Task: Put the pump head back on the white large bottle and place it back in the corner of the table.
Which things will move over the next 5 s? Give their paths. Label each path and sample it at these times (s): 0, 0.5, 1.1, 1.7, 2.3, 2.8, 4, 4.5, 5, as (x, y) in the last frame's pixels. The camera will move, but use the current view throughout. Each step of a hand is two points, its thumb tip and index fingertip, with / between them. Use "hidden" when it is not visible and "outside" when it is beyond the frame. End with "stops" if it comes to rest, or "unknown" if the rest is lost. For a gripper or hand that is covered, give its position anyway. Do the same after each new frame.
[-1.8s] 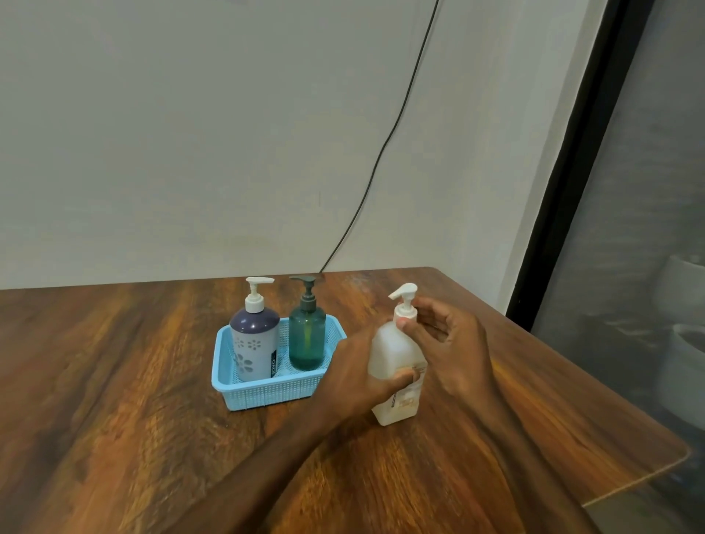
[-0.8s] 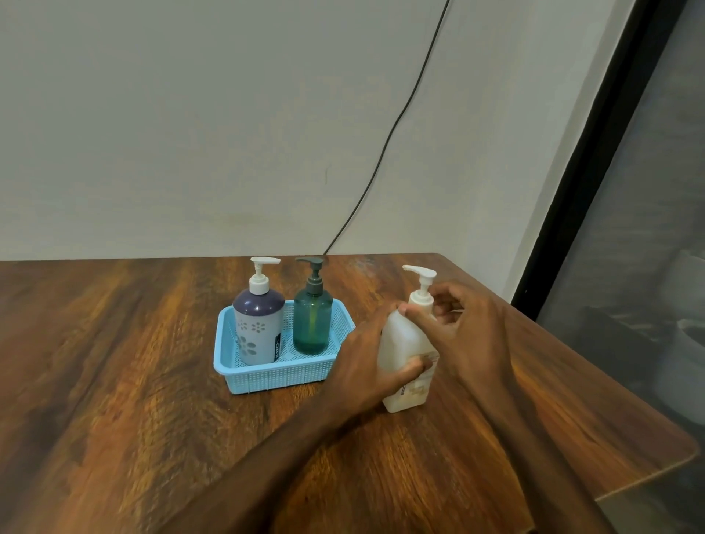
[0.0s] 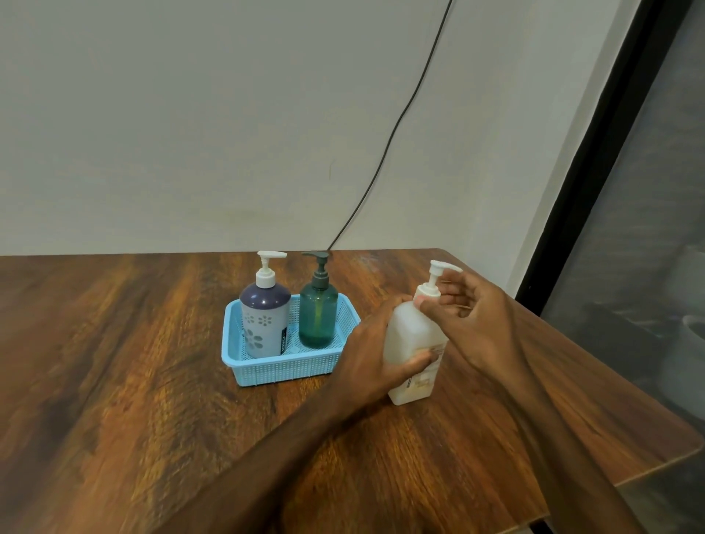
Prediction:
right hand: (421, 297)/(439, 269) (417, 296)/(428, 274) (413, 301)/(423, 284) (419, 295)/(430, 264) (412, 300)/(427, 271) (401, 300)/(426, 275) (413, 299)/(435, 279) (420, 300)/(424, 284) (428, 307)/(414, 289)

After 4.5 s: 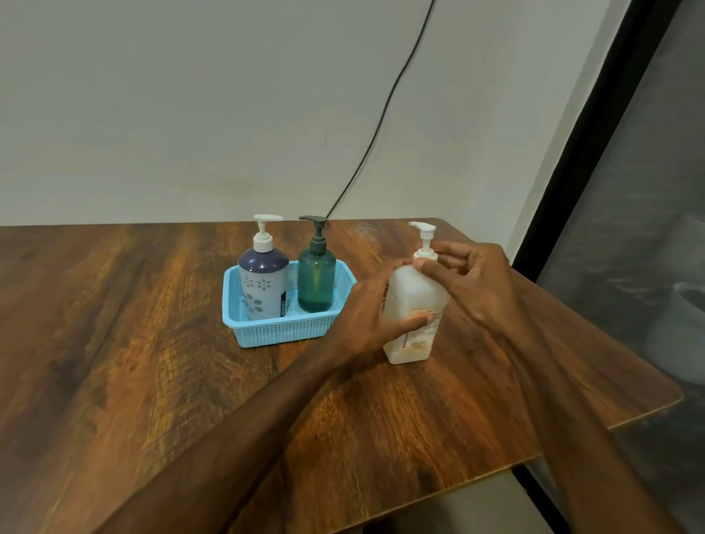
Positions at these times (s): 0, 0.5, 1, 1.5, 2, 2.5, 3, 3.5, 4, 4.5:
light blue plastic basket: (287, 309) (287, 309) (287, 309) (287, 309) (287, 309) (287, 309) (287, 309) (287, 309) (288, 294) (284, 266)
left hand: (431, 314)/(412, 256) (423, 317)/(406, 265) (427, 315)/(410, 265) (423, 319)/(407, 266) (428, 314)/(408, 263) (428, 311)/(409, 265) (433, 311)/(409, 264) (388, 328)/(368, 275) (276, 327)/(280, 301) (276, 286)/(270, 272)
right hand: (417, 261)/(421, 246) (425, 267)/(411, 251) (411, 259)/(424, 248) (423, 271)/(421, 251) (420, 267)/(420, 248) (416, 264)/(429, 242) (419, 263)/(433, 236) (423, 321)/(431, 303) (307, 311)/(311, 301) (297, 274)/(303, 269)

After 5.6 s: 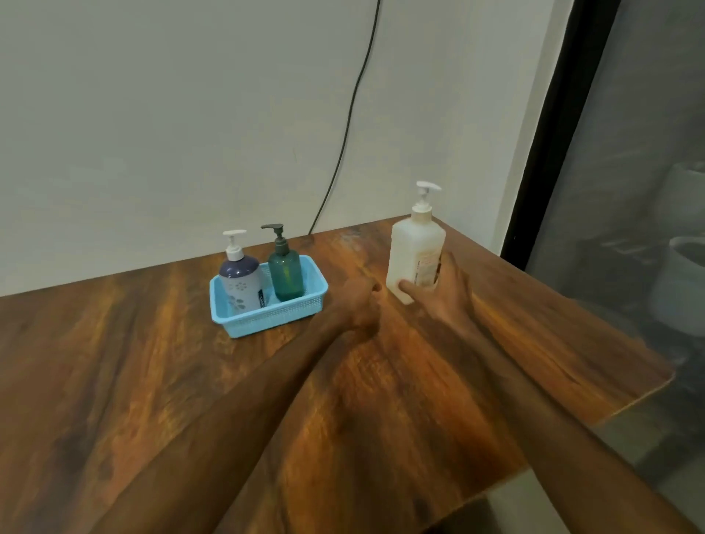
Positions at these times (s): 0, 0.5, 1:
white pump head: (423, 198) (433, 164) (434, 174)
large white bottle: (415, 259) (430, 206) (429, 210)
left hand: (379, 304)/(378, 291) (400, 279)/(392, 269) (400, 277)/(389, 269)
right hand: (395, 285)/(428, 256) (418, 224)/(442, 207) (414, 235)/(441, 222)

